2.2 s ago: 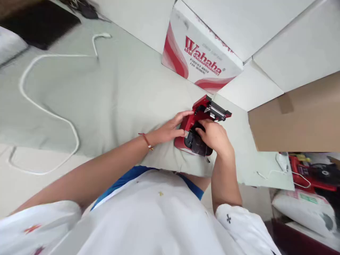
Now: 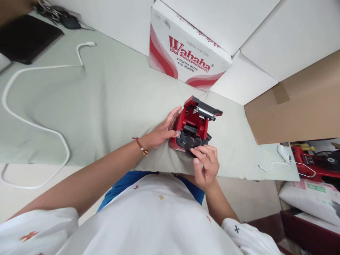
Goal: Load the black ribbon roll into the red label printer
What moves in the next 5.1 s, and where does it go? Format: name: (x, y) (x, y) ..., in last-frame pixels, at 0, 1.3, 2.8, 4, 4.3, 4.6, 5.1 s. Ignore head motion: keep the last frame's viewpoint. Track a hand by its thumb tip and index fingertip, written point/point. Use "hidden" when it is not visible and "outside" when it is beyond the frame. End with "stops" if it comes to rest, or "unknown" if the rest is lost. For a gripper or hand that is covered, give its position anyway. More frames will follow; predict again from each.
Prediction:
black ribbon roll: (190, 131) (218, 145) (215, 151) stops
black ribbon roll: (209, 137) (209, 137) (192, 128) (190, 142) (189, 142) (193, 128) (188, 128)
left hand: (181, 135)/(183, 106) (181, 135)/(186, 111) (180, 134)/(185, 111) (180, 136)/(189, 133) (181, 134)/(177, 103) (178, 135)/(175, 106) (179, 134)/(182, 110)
right hand: (197, 159)/(190, 151) (220, 144)/(219, 141) (192, 128)/(189, 120) (197, 158)/(193, 149) (196, 159)/(192, 149) (201, 157)/(194, 150) (192, 128)/(189, 127)

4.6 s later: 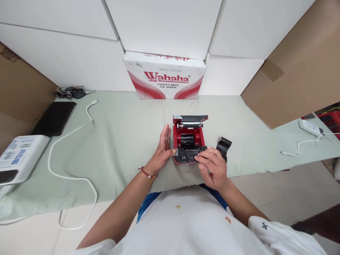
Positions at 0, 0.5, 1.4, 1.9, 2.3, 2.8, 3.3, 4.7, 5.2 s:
black ribbon roll: (224, 146) (224, 146) (223, 143) (210, 148) (188, 137) (184, 141) (188, 140) (189, 152) (186, 140)
black ribbon roll: (188, 140) (187, 138) (207, 164) stops
left hand: (177, 149)/(167, 125) (177, 149)/(175, 125) (176, 148)/(174, 125) (177, 148)/(175, 126) (177, 148)/(174, 126) (177, 148)/(174, 126) (171, 114)/(179, 111) (178, 150)/(166, 120) (178, 149)/(170, 122)
right hand: (202, 164)/(194, 160) (189, 137)/(188, 138) (225, 144)/(222, 138) (213, 155)/(205, 144) (193, 135)/(188, 132) (189, 152)/(184, 146) (196, 165)/(188, 157) (196, 166)/(187, 157) (203, 146)/(195, 142)

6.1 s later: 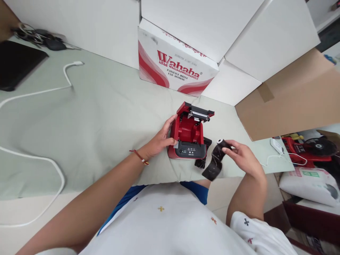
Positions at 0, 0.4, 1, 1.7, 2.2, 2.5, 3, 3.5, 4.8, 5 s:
black ribbon roll: (222, 147) (228, 158) stops
black ribbon roll: (206, 145) (208, 142) (220, 153) (188, 133) (189, 134) (191, 135) (192, 150) (194, 150) (226, 141) (213, 149)
left hand: (178, 141)/(178, 115) (177, 142)/(178, 116) (177, 142)/(179, 116) (177, 142)/(178, 116) (176, 116)/(172, 97) (193, 104)/(195, 108) (182, 141)/(190, 144) (182, 148)/(177, 110) (178, 144)/(178, 116) (178, 144)/(178, 116)
right hand: (222, 149)/(220, 145) (212, 141)/(209, 136) (222, 158)/(214, 151) (190, 131)/(186, 124) (190, 164)/(185, 152) (193, 161)/(186, 152) (195, 164)/(189, 156) (196, 163)/(190, 156) (220, 143)/(217, 138) (211, 147)/(210, 145)

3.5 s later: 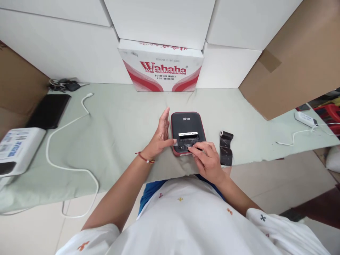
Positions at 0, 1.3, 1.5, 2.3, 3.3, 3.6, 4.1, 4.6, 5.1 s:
black ribbon roll: (226, 140) (226, 140) (226, 140) (219, 135) (184, 130) (190, 130) (192, 140) (192, 140) (190, 126)
black ribbon roll: (188, 142) (212, 126) (212, 137) (210, 139) stops
left hand: (179, 143)/(168, 109) (176, 140)/(173, 113) (176, 140)/(173, 114) (176, 139)/(173, 114) (157, 125)/(153, 133) (160, 88)/(173, 93) (170, 138)/(183, 136) (178, 140)/(173, 113) (178, 140)/(167, 111)
right hand: (197, 155)/(187, 148) (215, 130)/(213, 126) (213, 136)/(213, 135) (217, 141)/(216, 132) (191, 157)/(182, 147) (192, 153)/(184, 146) (195, 154)/(188, 149) (195, 155)/(188, 147) (199, 152)/(192, 146)

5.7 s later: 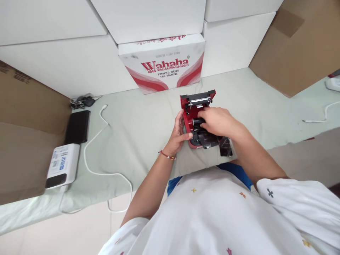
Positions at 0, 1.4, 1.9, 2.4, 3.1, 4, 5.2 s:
black ribbon roll: (199, 123) (251, 131) stops
black ribbon roll: (225, 146) hidden (199, 122) (198, 121) (199, 120) (200, 124) (203, 136)
left hand: (193, 135)/(184, 109) (189, 133)/(187, 113) (190, 133)/(184, 111) (189, 133)/(185, 112) (190, 133)/(186, 113) (190, 133)/(184, 112) (189, 138)/(199, 128)

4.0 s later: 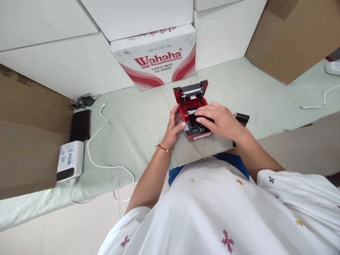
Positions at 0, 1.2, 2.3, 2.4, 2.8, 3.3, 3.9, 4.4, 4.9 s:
black ribbon roll: (242, 120) (242, 120) (242, 120) (242, 120) (242, 120) (240, 119) (227, 109) (196, 113) (193, 110)
black ribbon roll: (194, 115) (197, 127) (194, 115) (194, 115) (215, 105) stops
left hand: (185, 124)/(179, 105) (183, 128)/(193, 119) (188, 125)/(176, 99) (187, 124)/(174, 98) (188, 123)/(177, 99) (188, 122)/(178, 98) (188, 123)/(179, 99) stops
right hand: (196, 121)/(192, 118) (208, 138)/(197, 134) (199, 112)/(195, 113) (197, 111)/(194, 114) (217, 107)/(212, 103) (237, 111)/(233, 107) (226, 113)/(214, 113) (197, 110)/(191, 110) (192, 118)/(186, 117)

